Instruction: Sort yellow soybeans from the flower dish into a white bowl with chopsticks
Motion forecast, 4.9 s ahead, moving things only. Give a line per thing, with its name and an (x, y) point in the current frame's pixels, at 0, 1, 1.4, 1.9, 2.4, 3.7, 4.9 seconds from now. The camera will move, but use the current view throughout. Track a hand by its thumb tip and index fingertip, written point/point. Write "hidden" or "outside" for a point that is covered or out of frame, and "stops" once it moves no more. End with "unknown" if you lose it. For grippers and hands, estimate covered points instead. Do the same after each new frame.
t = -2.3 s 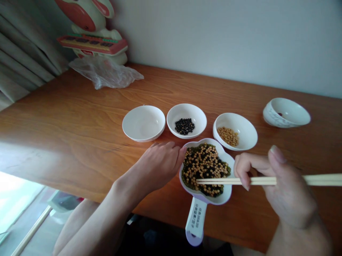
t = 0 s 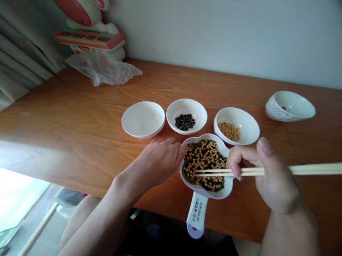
pair of wooden chopsticks: (262, 171) (263, 176) (261, 174) (270, 175) (304, 162) (307, 167) (301, 178)
left hand: (181, 153)/(182, 149) (178, 153)/(181, 148) (179, 152)/(181, 147) (179, 152)/(181, 149) (174, 154)/(184, 145) stops
right hand: (261, 141)/(240, 179) (264, 146)/(242, 184) (258, 145)/(240, 182) (291, 141)/(254, 183) outside/(297, 158) outside/(279, 165) (303, 153)/(250, 171)

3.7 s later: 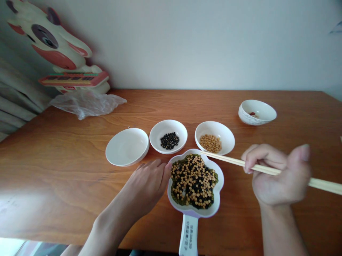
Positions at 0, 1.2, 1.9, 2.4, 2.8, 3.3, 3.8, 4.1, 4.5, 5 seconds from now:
pair of wooden chopsticks: (267, 170) (262, 182) (262, 181) (259, 180) (263, 181) (277, 163) (279, 160) (258, 172) (250, 172) (248, 173)
right hand: (307, 148)/(249, 172) (254, 161)/(228, 181) (257, 160)/(228, 179) (252, 157)/(227, 179) (275, 160)/(234, 182) (274, 138)/(232, 150) outside/(270, 156) (285, 147)/(237, 176) (255, 150)/(225, 175) (251, 150)/(222, 176)

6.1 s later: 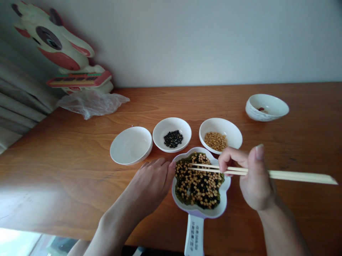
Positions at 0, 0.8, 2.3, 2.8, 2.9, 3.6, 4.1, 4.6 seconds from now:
pair of wooden chopsticks: (256, 173) (255, 173) (268, 172) (287, 163) (285, 162) (271, 171) (264, 171) (264, 172)
right hand: (258, 148)/(226, 176) (245, 149)/(223, 177) (312, 147)/(248, 175) outside/(271, 156) outside/(273, 154) (322, 142)/(254, 173) (263, 147)/(231, 173) (270, 146)/(233, 174)

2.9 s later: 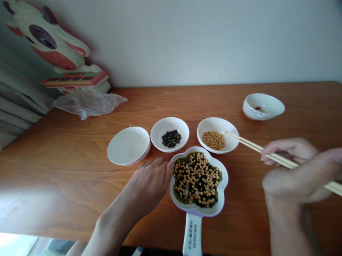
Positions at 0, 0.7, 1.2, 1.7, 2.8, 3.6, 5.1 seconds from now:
pair of wooden chopsticks: (281, 160) (267, 169) (259, 169) (259, 170) (266, 160) (250, 171) (259, 175)
right hand: outside/(269, 152) (315, 140)/(250, 171) (258, 145)/(228, 172) (266, 144)/(230, 173) (294, 140)/(239, 150) (274, 150)/(232, 176) (269, 157)/(230, 174)

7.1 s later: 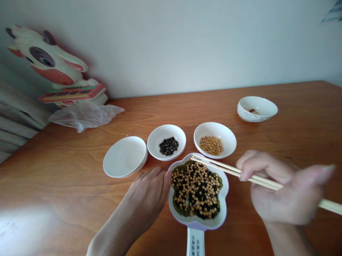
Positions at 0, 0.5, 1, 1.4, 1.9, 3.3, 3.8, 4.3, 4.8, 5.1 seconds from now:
pair of wooden chopsticks: (264, 182) (264, 159) (272, 158) (297, 168) (313, 204) (268, 200) (253, 194) (250, 191) (256, 194) (254, 183)
left hand: (161, 186)/(173, 173) (165, 185)/(173, 175) (164, 184)/(172, 176) (167, 182)/(176, 170) (163, 171)/(165, 187) (168, 189)/(170, 205) (170, 189)/(171, 204) (170, 190)/(172, 203) (173, 191)/(172, 207) (175, 193)/(174, 210)
right hand: (325, 166)/(248, 183) (277, 135)/(233, 154) (309, 133)/(246, 152) outside/(273, 163) outside/(288, 198) (270, 204)/(237, 198) (261, 192)/(231, 189) (236, 187)/(227, 170) (260, 180)/(231, 189) (259, 165)/(230, 183)

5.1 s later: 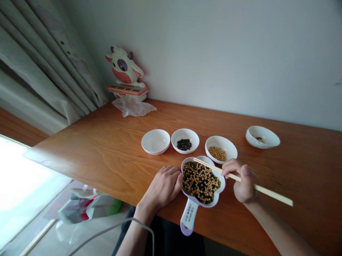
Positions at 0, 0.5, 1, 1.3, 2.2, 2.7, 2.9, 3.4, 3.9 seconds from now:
pair of wooden chopsticks: (239, 179) (232, 199) (243, 187) (238, 187) (232, 184) (229, 184) (229, 185) (231, 183) (232, 181)
right hand: (245, 168)/(224, 178) (230, 195)/(221, 199) (250, 176)/(225, 184) (245, 178)/(221, 187) (240, 173)/(215, 184) (230, 173)/(214, 185) (226, 173)/(214, 185) (235, 169)/(218, 185) (243, 166)/(219, 182)

